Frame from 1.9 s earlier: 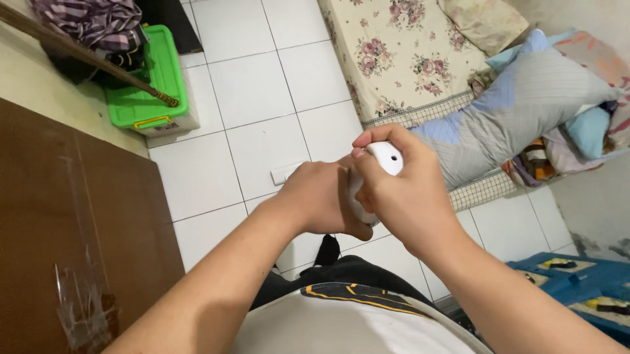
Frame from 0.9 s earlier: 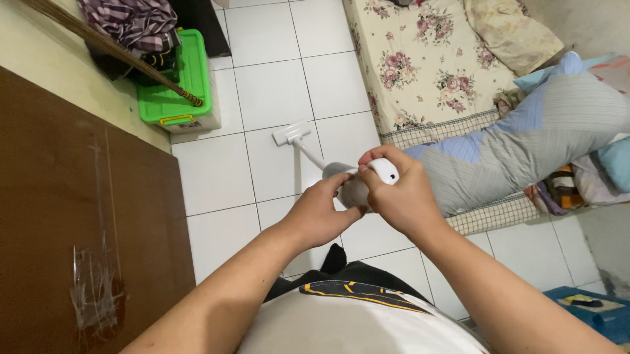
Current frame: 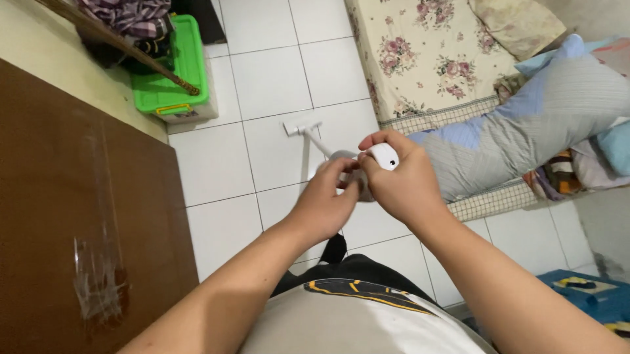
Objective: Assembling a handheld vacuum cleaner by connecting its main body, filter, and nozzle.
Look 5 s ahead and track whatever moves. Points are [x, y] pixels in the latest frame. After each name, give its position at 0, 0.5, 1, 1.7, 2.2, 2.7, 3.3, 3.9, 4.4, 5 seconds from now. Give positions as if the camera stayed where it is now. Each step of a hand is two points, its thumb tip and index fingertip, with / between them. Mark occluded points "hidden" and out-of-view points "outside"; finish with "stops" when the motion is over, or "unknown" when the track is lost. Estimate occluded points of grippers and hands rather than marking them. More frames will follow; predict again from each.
white stick vacuum cleaner: [354, 175] [353, 171] [357, 175] [366, 186] [376, 209] [380, 206] [378, 191] [404, 196] [453, 212] [432, 191]
left hand: [358, 182]/[358, 165] [357, 174]/[357, 163] [353, 166]/[350, 159] [366, 175]/[365, 183] [363, 201]/[369, 186] [362, 198]/[372, 186] [370, 211]/[363, 182] [406, 220]/[390, 186] [462, 243]/[450, 238] [427, 205]/[413, 172]
right hand: [364, 156]/[364, 152] [364, 162]/[363, 153] [363, 158]/[364, 153] [379, 167]/[376, 162] [384, 187]/[379, 182] [387, 185]/[384, 180] [397, 183]/[391, 177] [421, 182]/[417, 175] [457, 199]/[459, 197] [447, 179]/[447, 174]

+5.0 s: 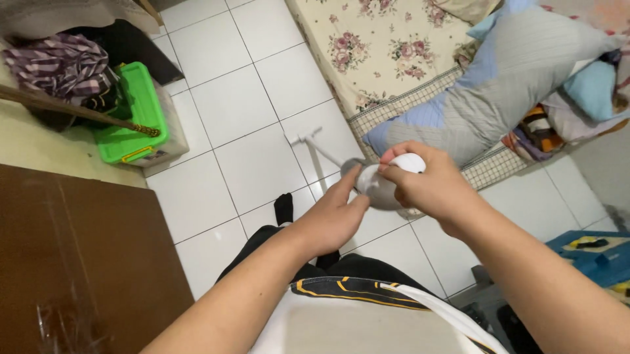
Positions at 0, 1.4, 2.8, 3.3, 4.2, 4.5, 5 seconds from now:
white stick vacuum cleaner: [372, 184] [371, 183] [346, 167] [355, 134] [458, 134] [507, 141] [460, 132]
left hand: [366, 199]/[357, 167] [376, 188]/[382, 181] [351, 144]/[361, 150] [367, 155]/[365, 146] [469, 153]/[443, 128] [470, 146]/[468, 142] [470, 162]/[445, 143]
right hand: [382, 170]/[383, 164] [388, 168]/[377, 167] [355, 131]/[352, 134] [369, 109]/[365, 116] [476, 101]/[464, 116] [512, 96]/[497, 117] [485, 105]/[461, 96]

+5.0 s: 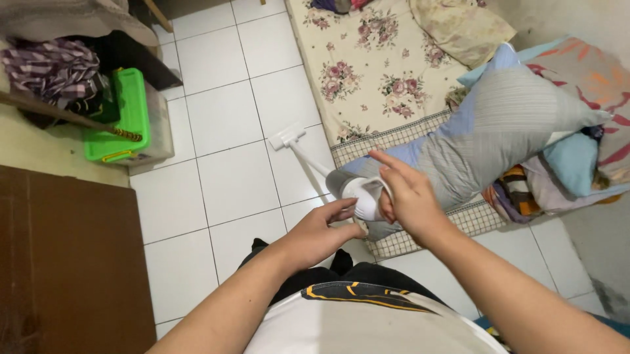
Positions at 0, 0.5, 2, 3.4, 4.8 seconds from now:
white stick vacuum cleaner: [360, 196] [341, 197] [180, 139] [150, 43] [150, 13]
left hand: [361, 231]/[356, 202] [323, 206]/[324, 198] [189, 142]/[164, 111] [184, 72]/[174, 65] [173, 55]/[173, 55]
right hand: [383, 173]/[368, 157] [356, 157]/[335, 172] [191, 121]/[192, 135] [130, 18]/[124, 20] [145, 4]/[159, 18]

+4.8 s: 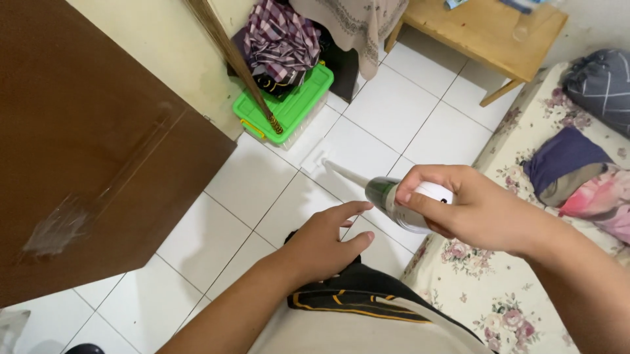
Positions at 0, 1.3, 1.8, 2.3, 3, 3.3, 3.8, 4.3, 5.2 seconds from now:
white stick vacuum cleaner: [396, 203] [389, 230] [382, 226] [382, 214] [397, 199] [400, 217] [393, 209] [397, 220] [393, 192]
left hand: [372, 238]/[369, 206] [420, 268]/[398, 212] [416, 265]/[392, 212] [408, 249]/[377, 199] [414, 235]/[386, 181] [389, 207]/[378, 166] [392, 219]/[387, 183] [393, 219]/[393, 202] [399, 219]/[399, 193]
right hand: [401, 198]/[398, 209] [402, 234]/[382, 187] [390, 213]/[371, 185] [396, 200]/[377, 181] [410, 171]/[397, 163] [403, 182]/[389, 174] [404, 185]/[394, 179] [395, 190]/[383, 179] [412, 147]/[407, 151]

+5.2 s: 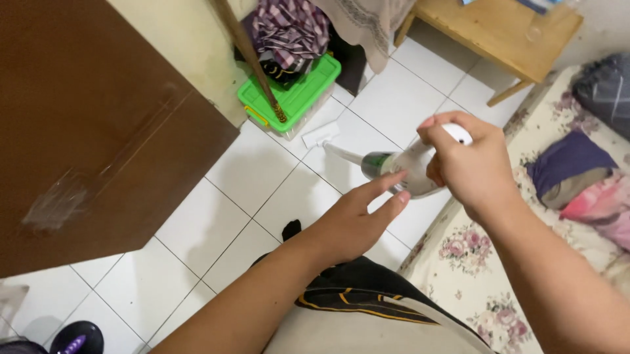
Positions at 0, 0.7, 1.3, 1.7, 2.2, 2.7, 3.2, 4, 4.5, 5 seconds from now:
white stick vacuum cleaner: [404, 172] [389, 170] [404, 167] [429, 157] [385, 132] [375, 148] [386, 139] [463, 152] [467, 157] [459, 166]
left hand: [409, 198]/[409, 175] [418, 218]/[386, 157] [442, 206]/[402, 151] [461, 196]/[422, 147] [400, 171]/[393, 134] [368, 175]/[375, 180] [383, 193]/[393, 184] [475, 199]/[453, 192] [469, 188]/[449, 157] [452, 179]/[450, 171]
right hand: [427, 127]/[421, 131] [400, 140]/[395, 141] [421, 143]/[414, 146] [449, 127]/[442, 131] [396, 110]/[395, 115] [372, 139]/[369, 143] [372, 152]/[368, 154] [461, 141]/[454, 152] [495, 124]/[479, 138] [487, 142]/[489, 108]

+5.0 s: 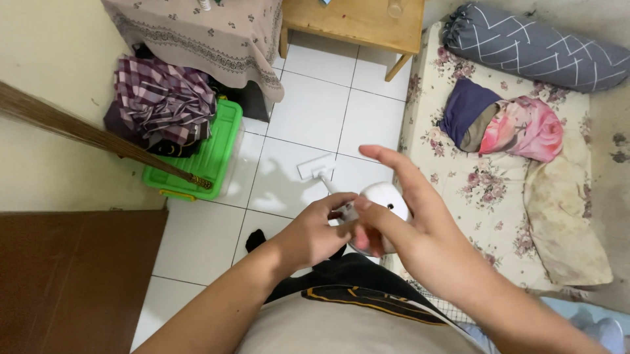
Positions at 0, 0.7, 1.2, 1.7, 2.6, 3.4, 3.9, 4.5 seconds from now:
white stick vacuum cleaner: [358, 214] [366, 185] [375, 179] [386, 166] [398, 165] [382, 177] [407, 196] [449, 213]
left hand: [362, 221]/[363, 201] [366, 207]/[371, 167] [386, 211]/[384, 168] [395, 215]/[373, 170] [410, 218]/[384, 156] [405, 223]/[392, 180] [414, 248]/[411, 199] [441, 259]/[438, 234]
right hand: [360, 207]/[353, 163] [379, 159]/[373, 160] [393, 164]/[387, 163] [402, 147]/[397, 148] [414, 140]/[405, 146] [389, 157]/[372, 158] [423, 172]/[404, 176] [469, 197]/[456, 188]

